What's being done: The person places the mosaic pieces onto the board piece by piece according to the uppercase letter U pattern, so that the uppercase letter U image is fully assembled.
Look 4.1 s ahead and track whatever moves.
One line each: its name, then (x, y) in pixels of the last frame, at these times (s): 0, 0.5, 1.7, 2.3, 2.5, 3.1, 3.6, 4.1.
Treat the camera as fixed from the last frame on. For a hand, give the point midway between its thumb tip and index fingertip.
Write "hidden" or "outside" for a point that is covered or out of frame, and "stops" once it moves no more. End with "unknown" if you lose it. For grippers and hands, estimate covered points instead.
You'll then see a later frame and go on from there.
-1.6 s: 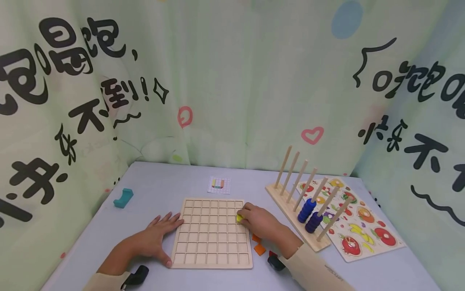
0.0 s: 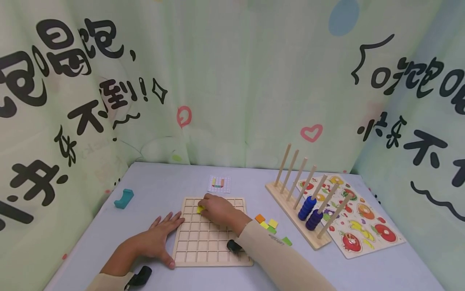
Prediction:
right hand: (206, 208) (203, 207) (212, 209) (233, 211) (241, 211) (258, 217) (264, 225) (266, 225)

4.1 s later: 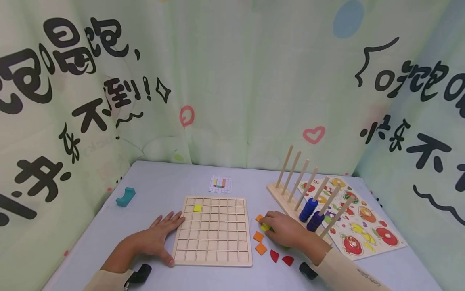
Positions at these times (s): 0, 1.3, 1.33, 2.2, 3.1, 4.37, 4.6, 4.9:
yellow square tile: (265, 227) (246, 221) (245, 221) (225, 219) (208, 218) (195, 216) stops
right hand: (267, 226) (251, 220) (250, 220) (231, 218) (214, 216) (203, 215) stops

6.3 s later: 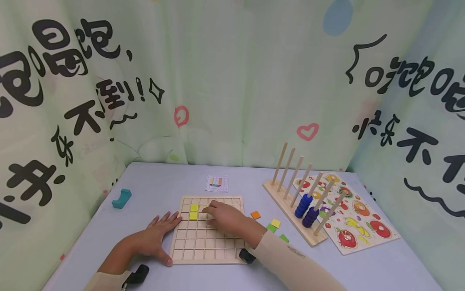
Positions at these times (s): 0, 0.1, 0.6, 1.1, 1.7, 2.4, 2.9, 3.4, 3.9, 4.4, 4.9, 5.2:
yellow square tile: (275, 223) (275, 223) (275, 223) (275, 223) (275, 223) (275, 223) (276, 222) (273, 218) (258, 216) (245, 219) (230, 221) (222, 223)
right hand: (212, 216) (215, 216) (233, 219) (253, 221) (271, 220) (277, 222) (278, 223) (275, 217) (263, 215) (250, 216) (235, 219) (229, 220)

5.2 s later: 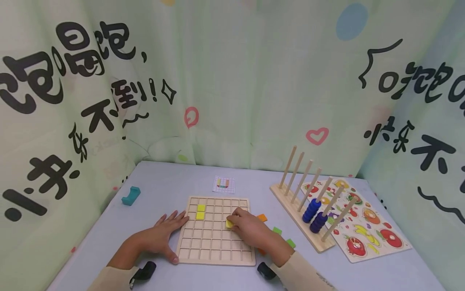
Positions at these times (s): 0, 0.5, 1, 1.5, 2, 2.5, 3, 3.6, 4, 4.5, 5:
yellow square tile: (229, 224) (222, 225) (217, 226) (208, 224) (201, 224) stops
right hand: (235, 222) (228, 222) (223, 224) (215, 222) (209, 222) (206, 222) (205, 222) (214, 222) (227, 223) (246, 226) (262, 235)

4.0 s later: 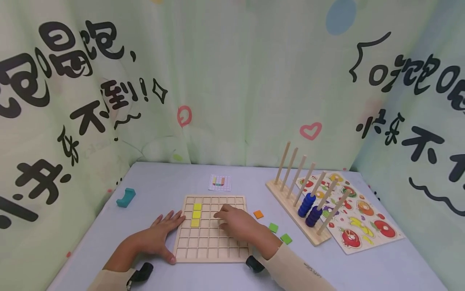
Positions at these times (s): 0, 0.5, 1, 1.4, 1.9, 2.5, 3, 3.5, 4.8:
red quarter-circle tile: hidden hidden hidden (275, 254) (274, 250) (272, 247) (265, 241) (253, 239) (209, 236)
right hand: (224, 221) (242, 224) (259, 232) (270, 239) (276, 250) (274, 247) (268, 241) (256, 239) (215, 235)

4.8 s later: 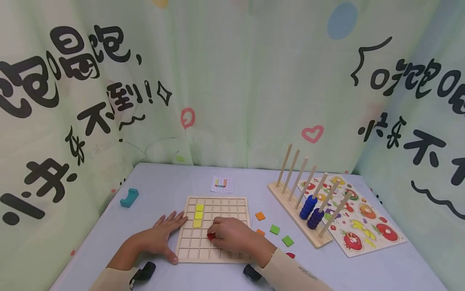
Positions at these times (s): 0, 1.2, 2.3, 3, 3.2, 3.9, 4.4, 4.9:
red quarter-circle tile: (211, 236) (197, 231) stops
right hand: (217, 235) (203, 230) (202, 228) (203, 228) (203, 228) (231, 229) (251, 231) (271, 229)

